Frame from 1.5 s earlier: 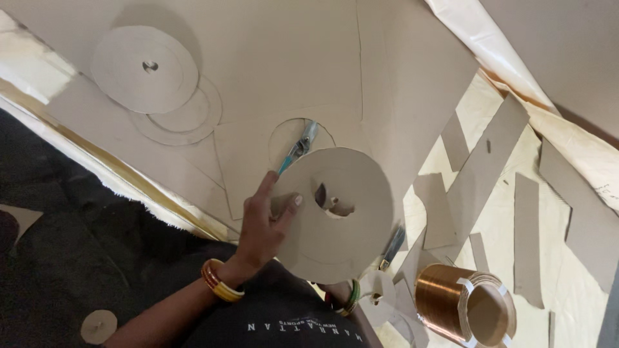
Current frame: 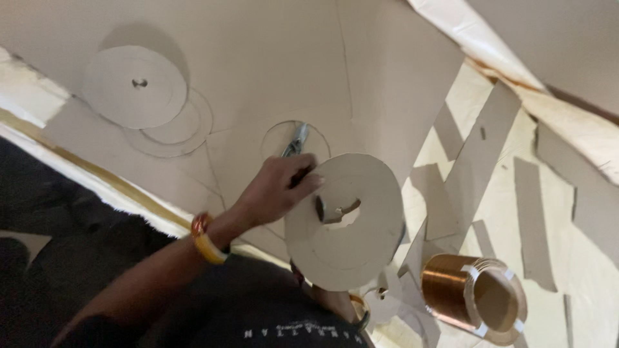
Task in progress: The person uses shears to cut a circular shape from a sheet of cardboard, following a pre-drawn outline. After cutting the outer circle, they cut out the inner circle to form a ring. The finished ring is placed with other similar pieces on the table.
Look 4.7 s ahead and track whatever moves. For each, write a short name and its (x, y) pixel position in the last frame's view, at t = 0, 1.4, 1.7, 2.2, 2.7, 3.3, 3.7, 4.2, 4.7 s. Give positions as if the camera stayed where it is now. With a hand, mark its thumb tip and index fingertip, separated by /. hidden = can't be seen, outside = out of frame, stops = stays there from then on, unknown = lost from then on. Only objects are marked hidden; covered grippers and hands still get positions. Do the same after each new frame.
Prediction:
cardboard disc cut into a ring: (344, 222) (358, 188) (368, 197) (363, 192) (358, 191) (368, 189) (364, 186) (353, 185) (356, 194)
red-handled metal shears: (320, 210) (289, 194) (301, 200) (295, 202) (285, 198) (297, 200) (289, 201) (283, 197) (283, 204)
left hand: (322, 181)/(313, 182) (307, 176)/(298, 190) (332, 162)/(316, 165) (321, 177)/(309, 183) (310, 184)/(302, 194) (333, 168)/(325, 164) (322, 177)/(314, 183) (314, 184)/(307, 189) (328, 159)/(316, 160)
right hand: (300, 267)/(298, 265) (285, 237)/(274, 240) (292, 237)/(275, 240) (281, 239)/(268, 250) (272, 242)/(261, 234) (282, 239)/(273, 241) (279, 243)/(273, 233) (276, 241)/(264, 236) (271, 246)/(264, 246)

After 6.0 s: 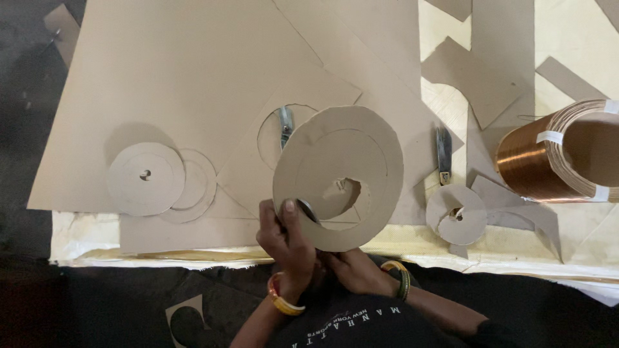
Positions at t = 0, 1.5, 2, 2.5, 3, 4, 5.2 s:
red-handled metal shears: (309, 212) (312, 218) (314, 213) (311, 206) (319, 212) (323, 201) (324, 211)
left hand: (285, 198)/(289, 210) (285, 189)/(285, 197) (288, 196)/(289, 201) (287, 188)/(291, 196) (293, 179)/(289, 184) (299, 202)/(297, 204) (294, 180)/(289, 192)
right hand: (322, 254)/(312, 250) (324, 267)/(320, 263) (321, 259)/(318, 256) (322, 255)/(318, 249) (322, 257)/(319, 267) (322, 245)/(314, 238) (321, 251)/(315, 260)

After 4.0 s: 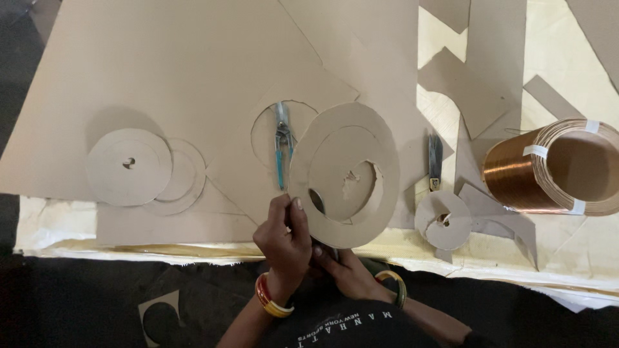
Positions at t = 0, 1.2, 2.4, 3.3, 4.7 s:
red-handled metal shears: (317, 203) (319, 213) (318, 205) (312, 208) (305, 208)
left hand: (297, 203)/(294, 205) (293, 181)/(288, 192) (294, 192)/(292, 205) (291, 190)/(287, 198) (293, 193)/(294, 203)
right hand: (315, 247)/(307, 240) (315, 253)/(309, 262) (318, 247)/(313, 243) (314, 252)/(308, 256) (309, 253)/(304, 236)

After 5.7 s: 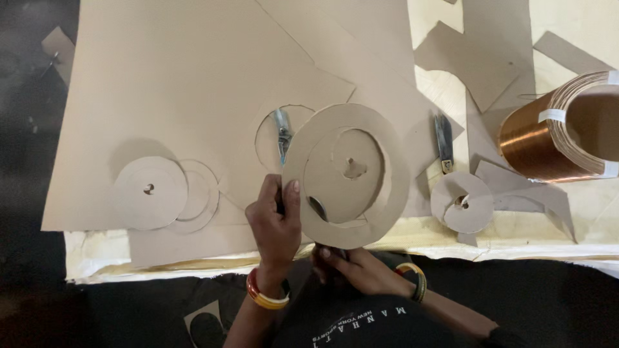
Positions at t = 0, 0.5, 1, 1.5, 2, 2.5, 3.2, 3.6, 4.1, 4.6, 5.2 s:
cardboard disc cut into a ring: (345, 176) (344, 175) (338, 175) (351, 174) (345, 179) (349, 171) (354, 176) (353, 175) (360, 175) (357, 177) (362, 174)
left hand: (294, 182)/(290, 193) (290, 195)/(292, 207) (280, 174)/(281, 184) (291, 185)/(290, 198) (296, 194)/(295, 207) (298, 193)/(298, 207) (298, 190)/(299, 203) (301, 186)/(299, 202) (307, 189)/(304, 199) (306, 184)/(305, 185) (307, 191)/(302, 191)
right hand: (323, 252)/(320, 256) (324, 251)/(318, 236) (322, 253)/(325, 257) (327, 252)/(326, 259) (325, 253)/(322, 265) (325, 248)/(321, 246) (325, 253)/(318, 256) (325, 249)/(324, 248) (333, 249)/(326, 244) (328, 247)/(323, 252) (332, 252)/(325, 247)

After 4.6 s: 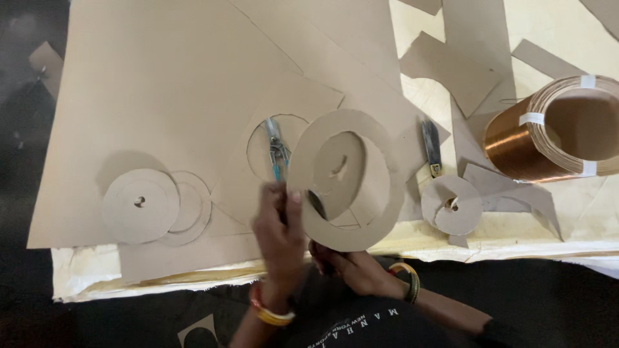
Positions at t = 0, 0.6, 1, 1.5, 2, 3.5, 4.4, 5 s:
cardboard disc cut into a ring: (345, 180) (351, 176) (357, 179) (357, 175) (349, 175) (301, 213) (270, 266) (218, 191)
red-handled metal shears: (316, 206) (319, 213) (319, 213) (321, 214) (318, 214) (348, 204) (306, 229) (357, 210)
small spiral-cut cardboard disc: hidden hidden (329, 176) (341, 173) (321, 159) (268, 185) (258, 230) (282, 188)
left hand: (294, 189)/(293, 191) (296, 196)/(291, 197) (304, 207)/(300, 205) (305, 192)/(298, 208) (300, 196)/(297, 219) (287, 212)/(289, 220) (259, 239)/(263, 238) (220, 201)/(224, 209)
right hand: (321, 252)/(317, 257) (327, 256)/(319, 252) (328, 262)/(319, 258) (326, 256)/(319, 262) (326, 255)/(320, 257) (360, 239)/(348, 231) (279, 245)/(278, 242) (337, 144)/(336, 119)

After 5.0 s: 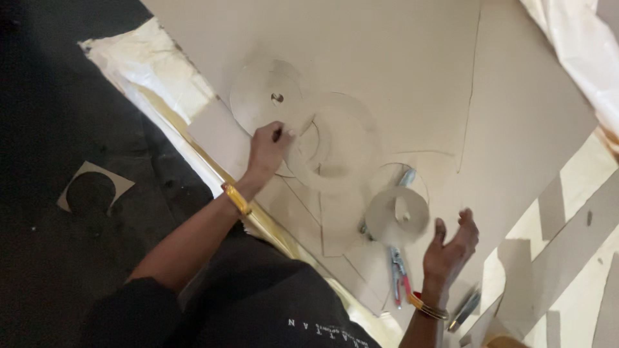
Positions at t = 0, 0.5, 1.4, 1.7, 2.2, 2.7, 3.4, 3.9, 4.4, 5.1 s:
cardboard disc cut into a ring: (331, 142) (310, 139) stops
cardboard disc with punched center hole: (271, 99) (286, 100) (449, 271) (481, 333) outside outside outside outside outside outside
red-handled metal shears: (398, 273) (414, 265) (390, 310) (380, 256) (374, 283) (386, 296) (391, 308) (382, 296) (373, 283) (376, 277)
small spiral-cut cardboard disc: (398, 216) (383, 203) stops
left hand: (292, 133)/(282, 139) (259, 91)/(252, 88) (356, 210)/(360, 202) (396, 232)/(396, 226) (413, 256)/(414, 242) (405, 302)/(422, 245) (390, 294)/(422, 264) (393, 291)/(417, 260) (397, 280)/(407, 256) (397, 278)/(402, 254)
right hand: (442, 224)/(465, 212) (401, 290)/(428, 276) (376, 317)/(370, 318) (383, 316)/(389, 298) (416, 323)/(414, 315) (425, 331)/(418, 311) outside/(415, 333) outside/(397, 333) (389, 329)/(385, 311) (383, 316)/(380, 303)

